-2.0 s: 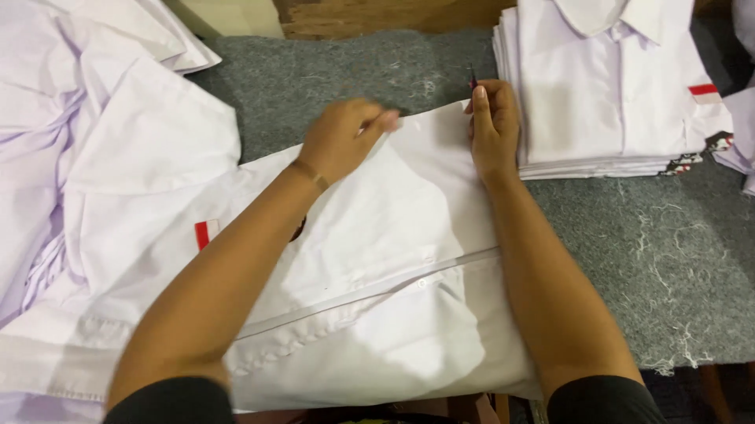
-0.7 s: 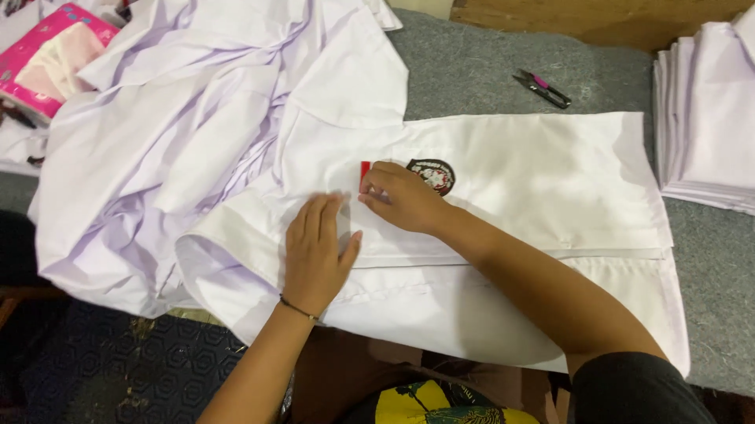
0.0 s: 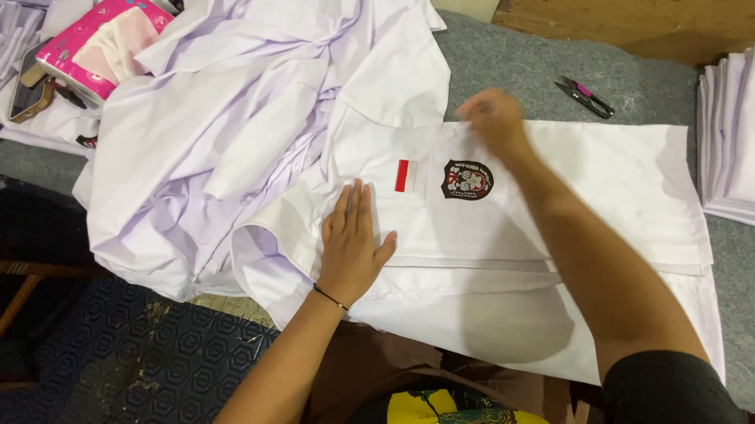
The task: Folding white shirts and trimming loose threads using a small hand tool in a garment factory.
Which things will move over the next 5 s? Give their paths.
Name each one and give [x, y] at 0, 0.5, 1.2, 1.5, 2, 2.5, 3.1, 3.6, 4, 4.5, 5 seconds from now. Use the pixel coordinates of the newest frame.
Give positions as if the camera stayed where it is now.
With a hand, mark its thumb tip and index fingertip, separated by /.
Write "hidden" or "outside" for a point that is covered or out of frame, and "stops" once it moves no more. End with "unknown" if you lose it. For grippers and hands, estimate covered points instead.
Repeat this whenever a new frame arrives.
left hand: [393, 235]/[367, 188] [397, 241]/[364, 184] [401, 248]/[360, 180] [401, 249]/[361, 180] [472, 333]/[487, 290] [281, 246]/[249, 240] [302, 244]/[308, 234] [293, 243]/[304, 229] [289, 250]/[283, 224] [285, 250]/[275, 215] [297, 255]/[299, 222]
right hand: [472, 110]/[465, 111] [433, 161]/[434, 164] [395, 224]/[396, 219] [483, 124]/[471, 123] [540, 133]/[548, 138] [479, 248]/[475, 241] [314, 239]/[312, 224] [343, 205]/[345, 201] [498, 112]/[521, 65] [316, 227]/[309, 214] [397, 148]/[390, 152]

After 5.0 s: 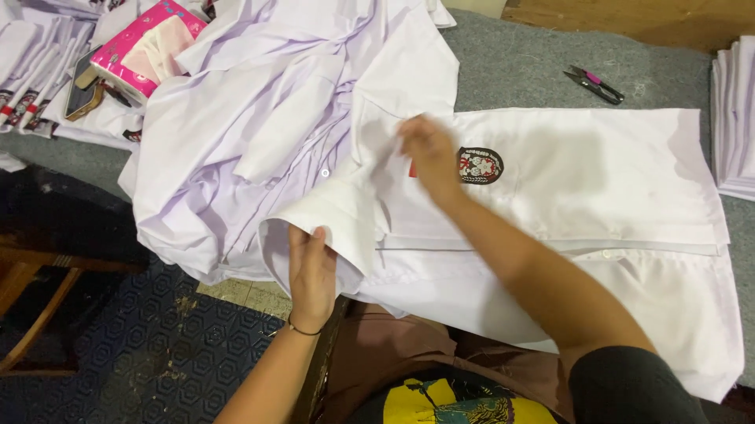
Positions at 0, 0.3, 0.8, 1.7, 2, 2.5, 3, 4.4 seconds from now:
white shirt with badge: [486, 212] [489, 211] [489, 211] [492, 219] [536, 220] [564, 231] [572, 229] [554, 209]
left hand: [318, 227]/[319, 199] [334, 272]/[321, 282] [385, 287]/[393, 239] [364, 249]/[387, 236] [390, 245]/[407, 234] [426, 270]/[431, 242] [461, 91]/[458, 70] [431, 91]/[424, 75]
right hand: [409, 133]/[403, 136] [565, 97]/[565, 106] [657, 274]/[665, 223] [731, 218]/[743, 236] outside outside [542, 131]/[542, 123] [460, 102]/[459, 96]

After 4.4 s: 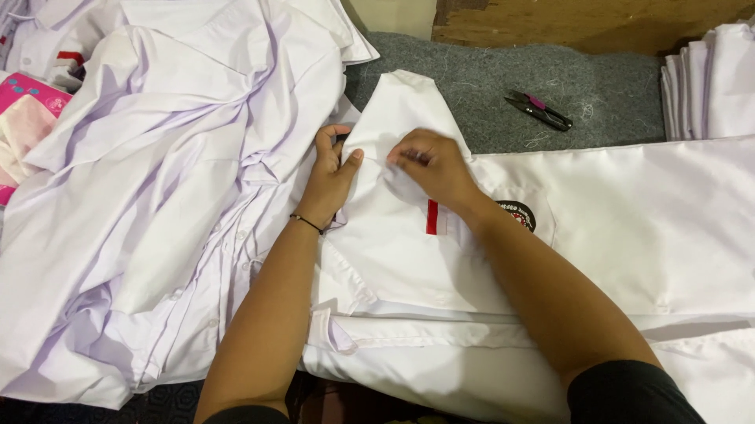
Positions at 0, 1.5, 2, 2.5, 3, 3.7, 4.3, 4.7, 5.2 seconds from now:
left hand: [357, 149]/[347, 131] [392, 99]/[400, 91] [368, 105]/[378, 108] [373, 109]/[373, 121] [385, 112]/[388, 127] [405, 128]/[410, 119] [406, 130]/[412, 119] [409, 127]/[415, 118] [395, 118]/[403, 96]
right hand: [392, 160]/[389, 156] [462, 123]/[471, 120] [474, 109]/[482, 103] [479, 103]/[490, 71] [430, 123]/[427, 114] [422, 121]/[420, 113] [418, 122]/[421, 107] [423, 116]/[426, 111] [533, 70]/[518, 89]

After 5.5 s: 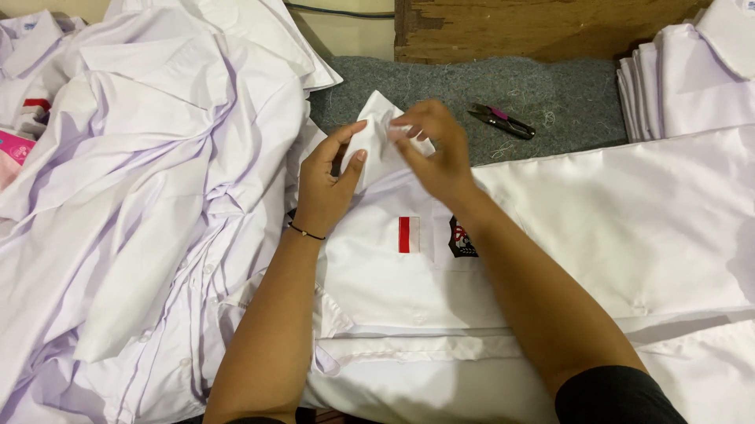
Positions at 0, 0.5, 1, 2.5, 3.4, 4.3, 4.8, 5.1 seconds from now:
left hand: [362, 150]/[364, 121] [366, 152]/[368, 125] [352, 149]/[358, 116] [333, 162]/[337, 152] [344, 167]/[336, 141] [309, 265]/[318, 236] outside/[242, 360] [259, 397]/[217, 324]
right hand: [391, 134]/[391, 123] [374, 144]/[372, 140] [485, 88]/[480, 94] [391, 144]/[376, 139] [360, 178]/[356, 149] [463, 239]/[459, 199] [714, 302]/[728, 284] outside

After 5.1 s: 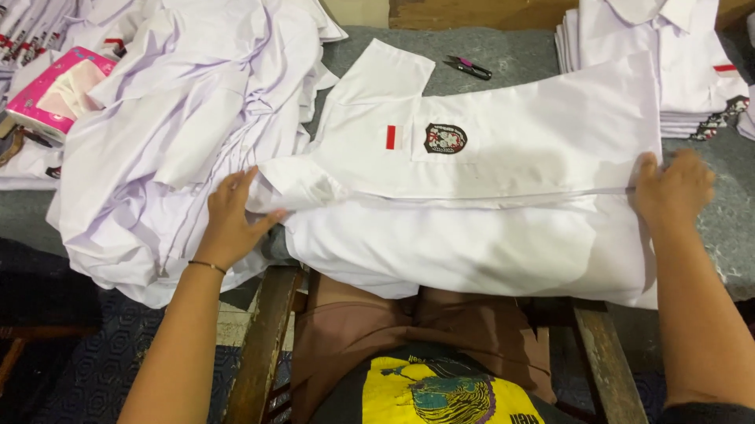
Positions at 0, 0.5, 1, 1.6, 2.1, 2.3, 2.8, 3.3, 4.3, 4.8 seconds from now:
white shirt with badge: [454, 185] [461, 184] [472, 183] stops
left hand: [284, 212]/[255, 168] [279, 193]/[265, 163] [282, 197]/[271, 149] [335, 199]/[320, 170] [323, 195]/[299, 164] [324, 194]/[290, 162] [322, 237]/[329, 225] [306, 221]/[316, 215] [336, 196]/[328, 178] [337, 194]/[344, 188]
right hand: [651, 155]/[675, 157] [671, 150]/[681, 164] [612, 159]/[611, 149] [497, 181]/[498, 178] [395, 210]/[394, 202] [374, 180]/[375, 182] [340, 206]/[327, 184] [360, 181]/[352, 179] [356, 183]/[359, 180] [361, 187]/[364, 186]

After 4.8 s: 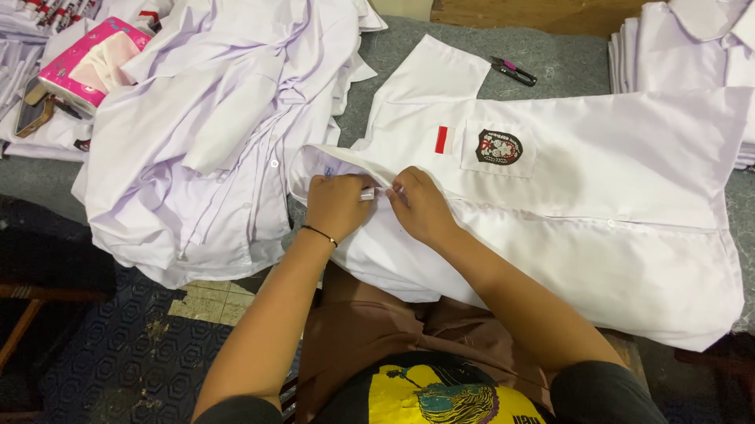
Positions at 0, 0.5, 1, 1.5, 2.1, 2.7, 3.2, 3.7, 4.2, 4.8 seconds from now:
left hand: [367, 195]/[375, 189] [383, 198]/[376, 188] [383, 192]/[377, 187] [382, 194]/[377, 188] [380, 192]/[377, 185] [380, 192]/[376, 187] [383, 191]/[377, 185] [380, 191]/[379, 188] [383, 185]/[376, 188] [383, 185]/[380, 185]

